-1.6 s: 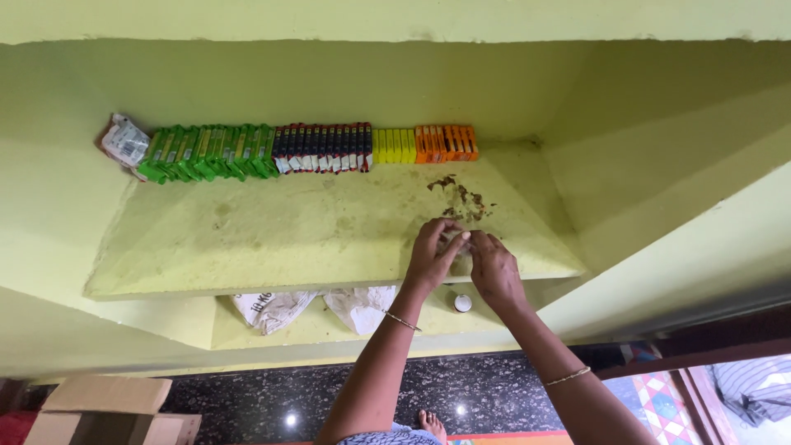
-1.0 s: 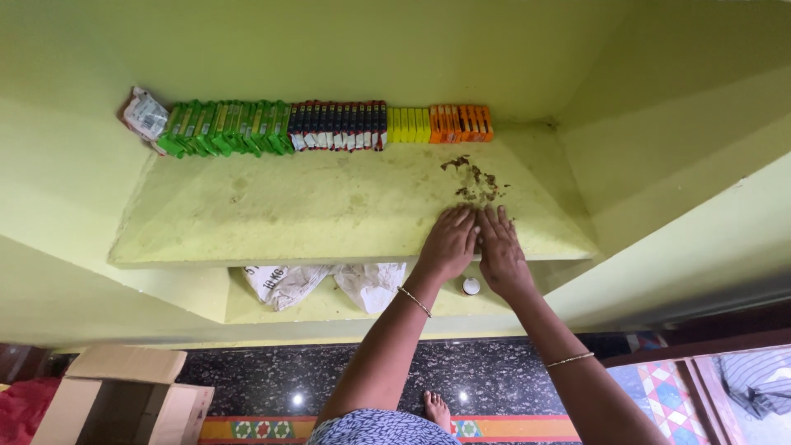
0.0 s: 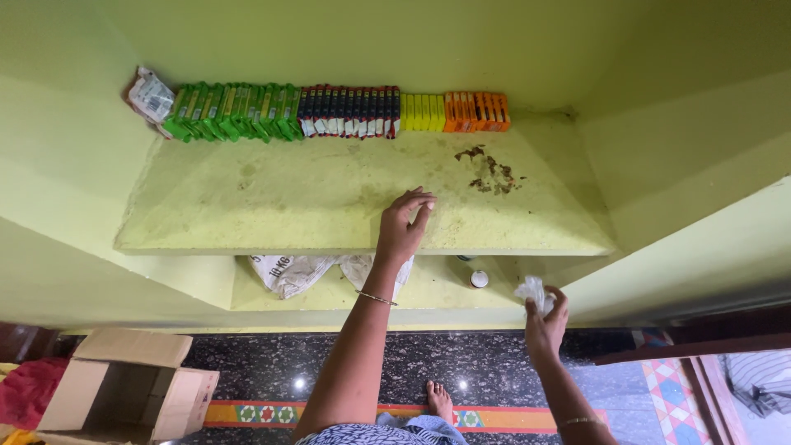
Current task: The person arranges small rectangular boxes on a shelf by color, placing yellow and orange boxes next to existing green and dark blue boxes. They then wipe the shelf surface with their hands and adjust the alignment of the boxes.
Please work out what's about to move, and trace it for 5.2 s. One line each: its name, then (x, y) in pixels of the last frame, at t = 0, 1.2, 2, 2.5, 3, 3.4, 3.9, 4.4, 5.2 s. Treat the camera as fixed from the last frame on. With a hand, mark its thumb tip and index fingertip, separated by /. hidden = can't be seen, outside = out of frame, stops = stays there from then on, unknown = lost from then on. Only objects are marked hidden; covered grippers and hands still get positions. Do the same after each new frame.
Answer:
crumpled clear plastic wrapper: (534, 294) (502, 283) (502, 283) hidden hidden hidden hidden hidden hidden
left hand: (429, 205)/(433, 200) (459, 219)/(450, 192) (456, 227)/(443, 200) (470, 172)/(460, 131) (473, 147)/(472, 115) (471, 147)/(468, 118) (460, 142)/(448, 112) (461, 141)/(454, 106) (438, 147)/(423, 111)
right hand: (529, 300)/(550, 288) (459, 335)/(452, 326) (490, 185)/(510, 153) (479, 153)/(467, 120) (485, 135)/(484, 103) (500, 143)/(508, 119) (490, 144)/(506, 109) (504, 131)/(510, 95) (462, 144)/(464, 110)

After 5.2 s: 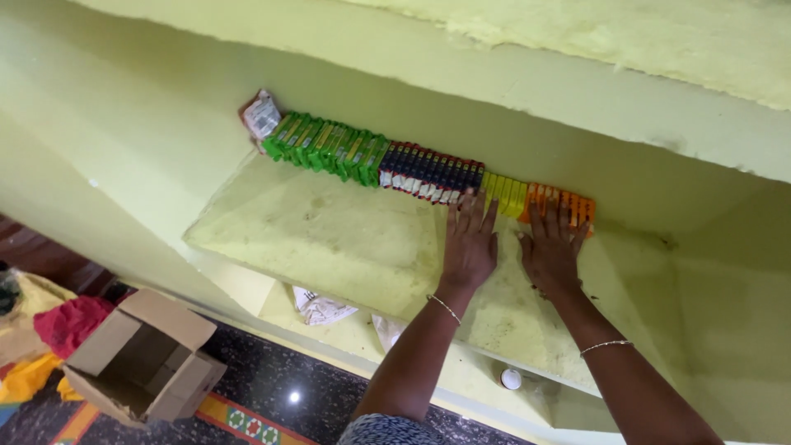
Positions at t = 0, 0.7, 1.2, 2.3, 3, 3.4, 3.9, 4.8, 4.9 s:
green wrapped bar: (379, 162) (379, 162) (379, 162) (383, 194) (403, 208) (381, 195) (361, 182) (378, 166) (377, 161)
left hand: (497, 233)/(493, 196) (392, 198)/(377, 167) (377, 187)/(381, 169) (377, 181)/(380, 171) (385, 212)/(394, 191) (383, 211)/(383, 195) (371, 202)/(363, 190) (391, 199)/(384, 176) (389, 191)/(386, 179)
right hand: (521, 234)/(535, 203) (451, 209)/(464, 176) (400, 201)/(403, 174) (410, 215)/(412, 211) (441, 231)/(438, 223) (402, 217)/(417, 187) (390, 202)/(395, 175) (400, 200)/(403, 172) (399, 199)/(404, 171)

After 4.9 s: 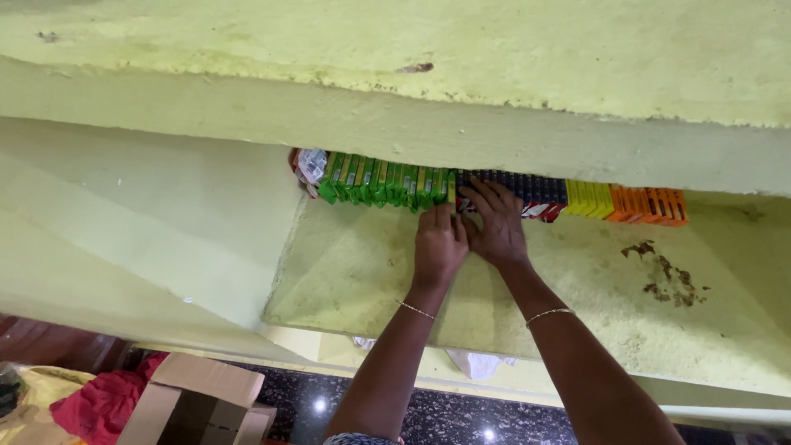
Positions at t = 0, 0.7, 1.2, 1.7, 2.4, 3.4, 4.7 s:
green wrapped bar: (442, 185) (442, 185) (442, 187) (444, 187) (430, 226) (408, 213) (438, 187)
left hand: (458, 215)/(450, 204) (442, 213)/(444, 184) (439, 204)/(431, 197) (441, 207)/(441, 203) (401, 206)/(396, 205) (417, 225)/(388, 207) (435, 220)/(437, 202)
right hand: (463, 219)/(464, 188) (463, 218)/(461, 198) (467, 220)/(450, 206) (466, 218)/(453, 205) (447, 234)/(444, 212) (442, 224)/(437, 203) (449, 209)/(449, 200)

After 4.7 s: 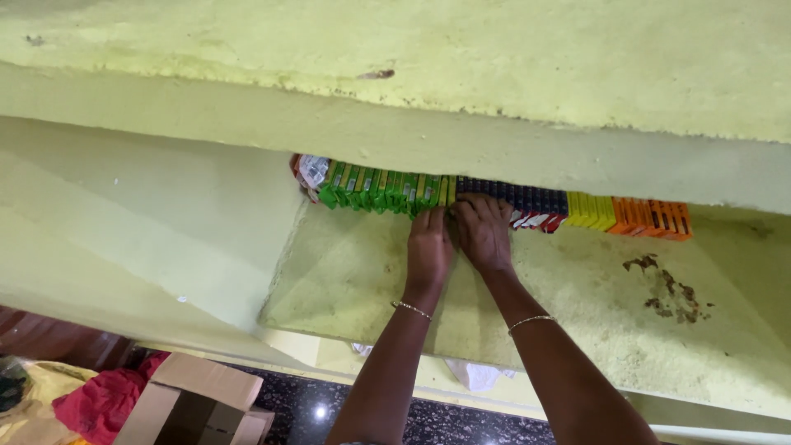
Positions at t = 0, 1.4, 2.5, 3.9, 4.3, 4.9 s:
green wrapped bar: (435, 192) (432, 219) (433, 223) (436, 210) (435, 205) (435, 197)
left hand: (440, 226)/(442, 207) (437, 241)/(419, 221) (431, 244)/(427, 224) (431, 214)/(425, 202) (429, 214)/(428, 198) (428, 214)/(428, 194)

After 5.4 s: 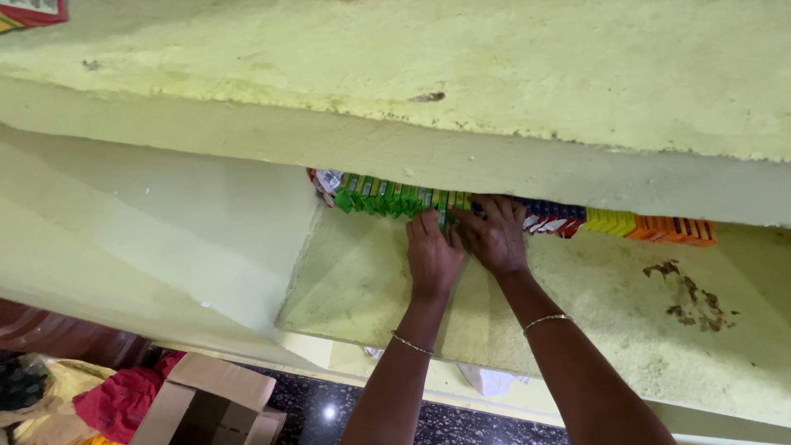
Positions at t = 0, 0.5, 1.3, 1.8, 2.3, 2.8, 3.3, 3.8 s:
green wrapped bar: (442, 205) (432, 235) (440, 222) (442, 202) (441, 209) (442, 209) (442, 191) (442, 191)
left hand: (449, 231)/(437, 216) (438, 257)/(420, 233) (441, 251)/(439, 232) (437, 224)/(432, 210) (440, 216)/(433, 197) (435, 218)/(434, 204) (428, 221)/(419, 216) (426, 227)/(420, 227)
right hand: (462, 231)/(453, 210) (465, 224)/(453, 210) (464, 223)/(452, 209) (463, 224)/(451, 210) (465, 227)/(454, 209) (464, 226)/(450, 207) (471, 226)/(440, 203) (467, 225)/(439, 204)

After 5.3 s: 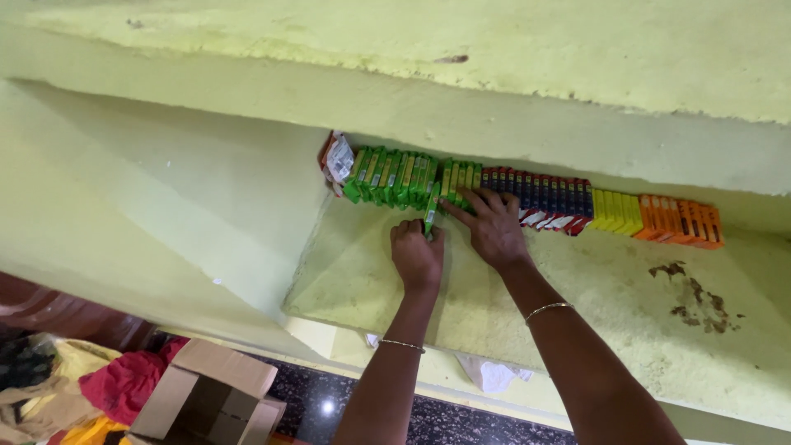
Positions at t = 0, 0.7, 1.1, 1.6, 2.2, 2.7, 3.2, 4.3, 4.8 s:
green wrapped bar: (431, 210) (434, 218) (437, 220) (433, 219) (435, 201) (437, 196) hidden hidden (438, 182)
green wrapped bar: (431, 173) (431, 173) (431, 173) (431, 173) (431, 173) (431, 173) hidden hidden (425, 196)
left hand: (432, 228)/(424, 229) (432, 229)/(424, 216) (431, 239)/(427, 223) (432, 233)/(429, 225) (436, 225)/(430, 211) (434, 214)/(432, 202) (429, 207)/(429, 199) (434, 203)/(432, 196) (428, 215)/(416, 203)
right hand: (479, 221)/(442, 201) (476, 222)/(447, 203) (477, 223)/(451, 206) (478, 223)/(448, 205) (475, 220)/(447, 203) (473, 219)/(448, 203) (477, 223)/(459, 208) (477, 221)/(451, 204) (474, 219)/(444, 198)

